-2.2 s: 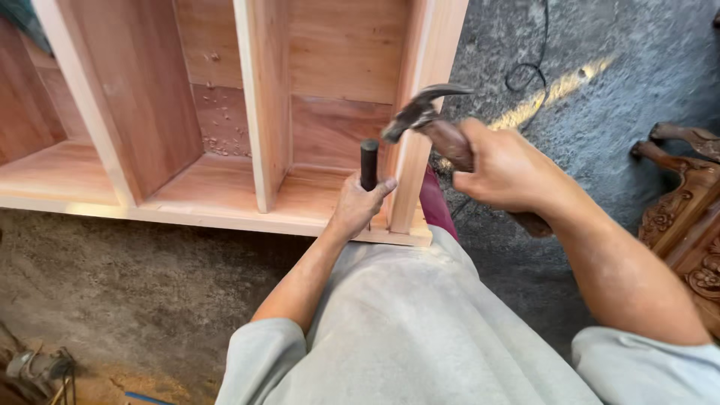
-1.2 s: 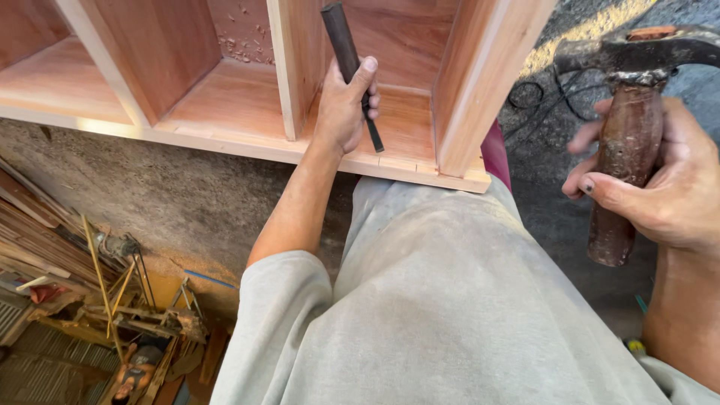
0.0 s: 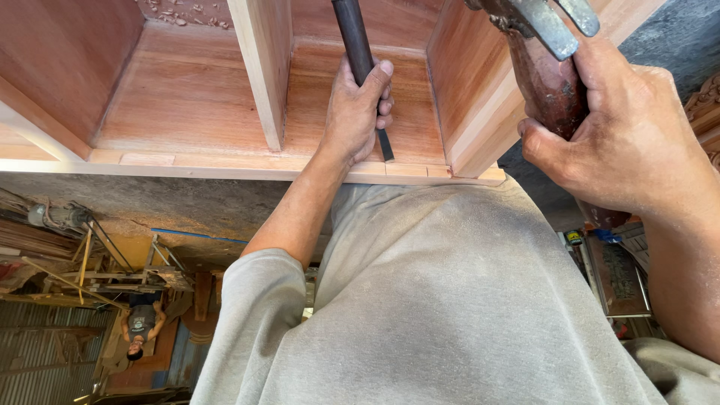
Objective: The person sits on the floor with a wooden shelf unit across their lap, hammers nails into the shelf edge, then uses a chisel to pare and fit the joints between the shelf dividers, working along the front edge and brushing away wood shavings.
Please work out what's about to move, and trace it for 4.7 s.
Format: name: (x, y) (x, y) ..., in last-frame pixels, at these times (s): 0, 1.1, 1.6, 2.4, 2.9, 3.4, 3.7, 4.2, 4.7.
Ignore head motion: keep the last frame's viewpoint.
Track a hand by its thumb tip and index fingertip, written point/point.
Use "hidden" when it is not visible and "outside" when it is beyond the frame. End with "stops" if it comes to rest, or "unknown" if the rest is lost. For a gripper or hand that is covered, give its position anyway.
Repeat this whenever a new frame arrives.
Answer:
claw hammer with wooden handle: (557, 90) (579, 82) (532, 65) (600, 104) (528, 81) (576, 74) (526, 87) (561, 79) (557, 83)
chisel with dark handle: (364, 73) (402, 77) (402, 76) (418, 84) (417, 89) (425, 90) (425, 95) (393, 80) (412, 90)
left hand: (389, 65)/(378, 69) (429, 79)/(421, 61) (424, 84)/(416, 60) (441, 90)/(431, 75) (439, 89)/(428, 78) (447, 92)/(437, 76) (447, 95)/(436, 86) (422, 78)/(409, 74) (439, 90)/(428, 84)
right hand: (533, 123)/(552, 37) (500, 32)/(522, 32) (504, 61)/(536, 34) (526, 28)/(546, 37) (507, 75)/(510, 41) (537, 88)/(567, 74) (524, 112)/(531, 64) (522, 95)/(551, 69) (517, 97)/(541, 51)

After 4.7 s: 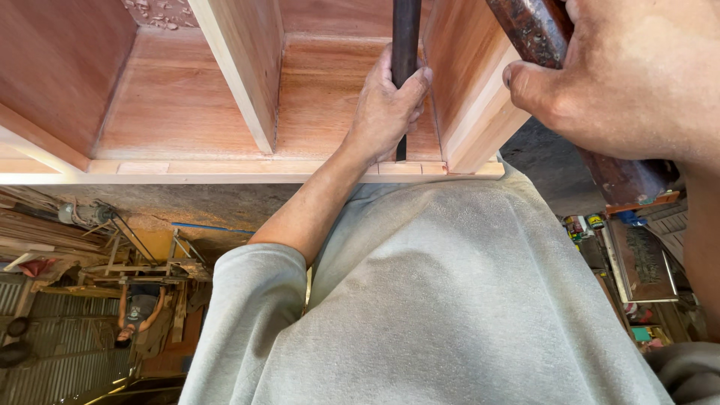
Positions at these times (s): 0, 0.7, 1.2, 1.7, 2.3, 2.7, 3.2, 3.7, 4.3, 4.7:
claw hammer with wooden handle: (551, 56) (551, 70) (518, 81) (521, 85) (522, 94) (546, 90) (525, 96) (557, 100) (535, 94) (534, 100)
chisel with dark handle: (404, 73) (429, 79) (428, 83) (421, 85) (427, 90) (413, 79) (427, 91) (427, 86) (431, 86) (435, 89)
left hand: (431, 71)/(421, 65) (451, 85)/(440, 64) (451, 85)/(434, 54) (445, 82)/(432, 71) (450, 89)/(440, 71) (440, 83)/(434, 69) (453, 85)/(438, 62) (455, 83)/(444, 68) (459, 87)/(446, 71) (463, 91)/(438, 40)
right hand: (509, 74)/(533, 21) (513, 87)/(527, 25) (518, 103)/(514, 30) (532, 111)/(542, 72) (529, 104)/(554, 38) (539, 120)/(551, 36) (542, 130)/(552, 65) (543, 125)/(560, 57) (536, 121)/(550, 65) (539, 134)/(542, 33)

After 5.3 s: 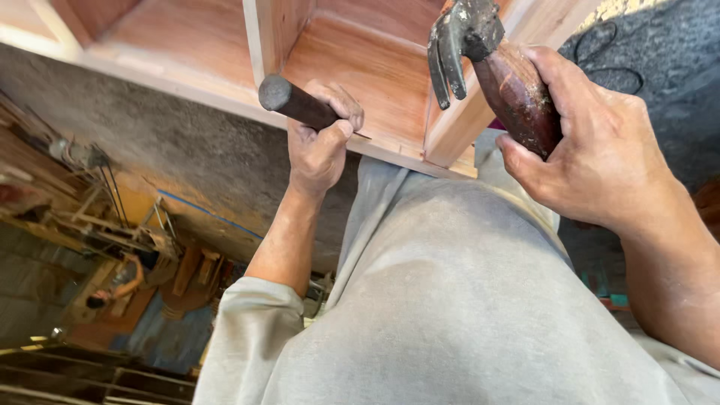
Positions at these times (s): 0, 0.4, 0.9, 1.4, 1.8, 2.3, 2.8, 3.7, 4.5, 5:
claw hammer with wooden handle: (523, 107) (536, 93) (466, 108) (428, 125) (430, 119) (431, 119) (427, 149) (410, 162) (415, 130) (426, 141)
chisel with dark handle: (315, 113) (340, 175) (330, 179) (306, 200) (306, 206) (310, 197) (349, 157) (358, 151) (318, 150) (337, 149)
left hand: (352, 126)/(341, 112) (370, 171)/(361, 166) (362, 171)/(352, 165) (345, 169)/(332, 160) (344, 168)/(329, 153) (350, 164)/(335, 151) (359, 154)/(353, 150) (388, 147)/(371, 160) (361, 136)/(345, 153) (360, 148)/(348, 158)
right hand: (500, 148)/(523, 53) (544, 126)/(548, 47) (496, 143)/(443, 60) (473, 118)/(402, 72) (482, 121)/(415, 64) (486, 131)/(417, 61) (462, 146)/(383, 126) (440, 153)/(364, 139) (467, 113)/(391, 85) (471, 127)/(394, 96)

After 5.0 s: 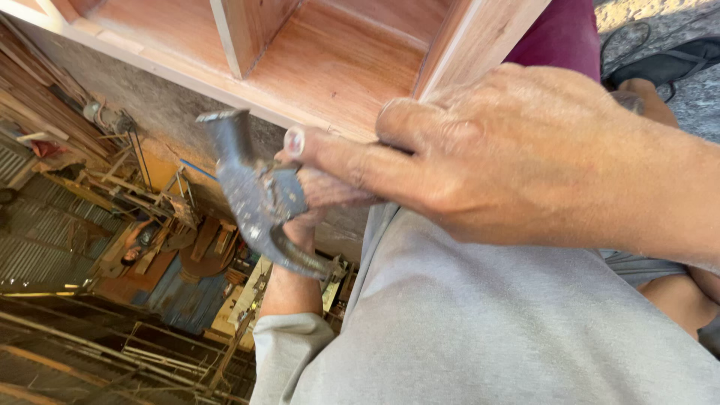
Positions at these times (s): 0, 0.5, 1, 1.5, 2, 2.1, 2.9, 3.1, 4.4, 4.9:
claw hammer with wooden handle: (349, 183) (360, 175) (361, 148) (368, 186) (372, 187) (375, 178) (389, 165) (384, 183) (451, 191) (418, 152)
chisel with dark handle: (301, 161) (319, 161) (320, 164) (321, 165) (324, 171) (327, 166) (317, 164) (331, 158) (352, 170) (328, 147)
left hand: (326, 162)/(317, 169) (345, 160)/(331, 161) (320, 149)/(320, 149) (319, 162)/(335, 163) (360, 167)/(343, 161) (380, 171)/(346, 158) (363, 165)/(339, 155) (380, 164)/(351, 152) (396, 162)/(376, 157) (383, 144)/(364, 140)
right hand: (406, 171)/(312, 132) (385, 170)/(310, 153) (426, 143)/(323, 98) (409, 170)/(317, 151) (397, 181)/(312, 168) (395, 177)/(313, 161) (417, 162)/(330, 132) (402, 176)/(310, 160) (444, 187)/(358, 171) (477, 140)/(373, 106)

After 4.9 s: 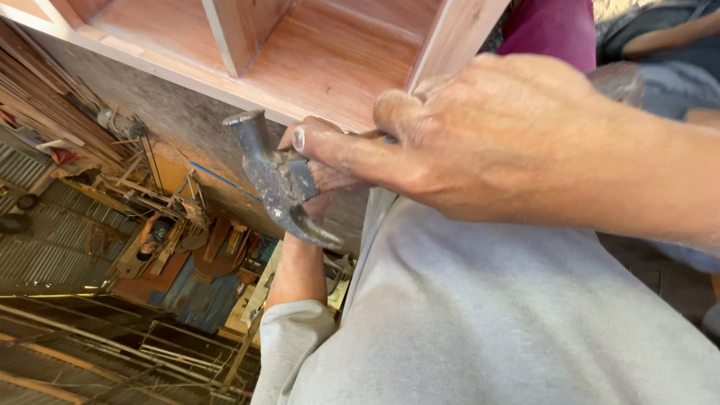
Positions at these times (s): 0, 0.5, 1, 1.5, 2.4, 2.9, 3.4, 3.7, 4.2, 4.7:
claw hammer with wooden handle: (360, 166) (385, 178) (505, 93) (556, 103) (449, 167) (446, 104) outside outside (709, 272) (677, 273)
chisel with dark handle: (306, 158) (333, 166) (300, 163) (380, 138) (361, 141) (278, 164) (402, 77) (427, 86) (430, 101) hidden
left hand: (354, 153)/(338, 150) (372, 167)/(357, 160) (352, 136)/(344, 129) (427, 124)/(413, 120) (415, 145)/(387, 125) (312, 142)/(315, 127) (387, 110)/(394, 81) (407, 107)/(415, 86) (424, 110)/(433, 95) unknown
right hand: (404, 156)/(324, 131) (408, 175)/(342, 179) (586, 108)/(448, 4) (595, 95)/(464, 96) (489, 141)/(376, 143) (526, 90)/(405, 41) (683, 77)/outside (716, 180)/outside (650, 264)/outside (630, 263)/(716, 236)

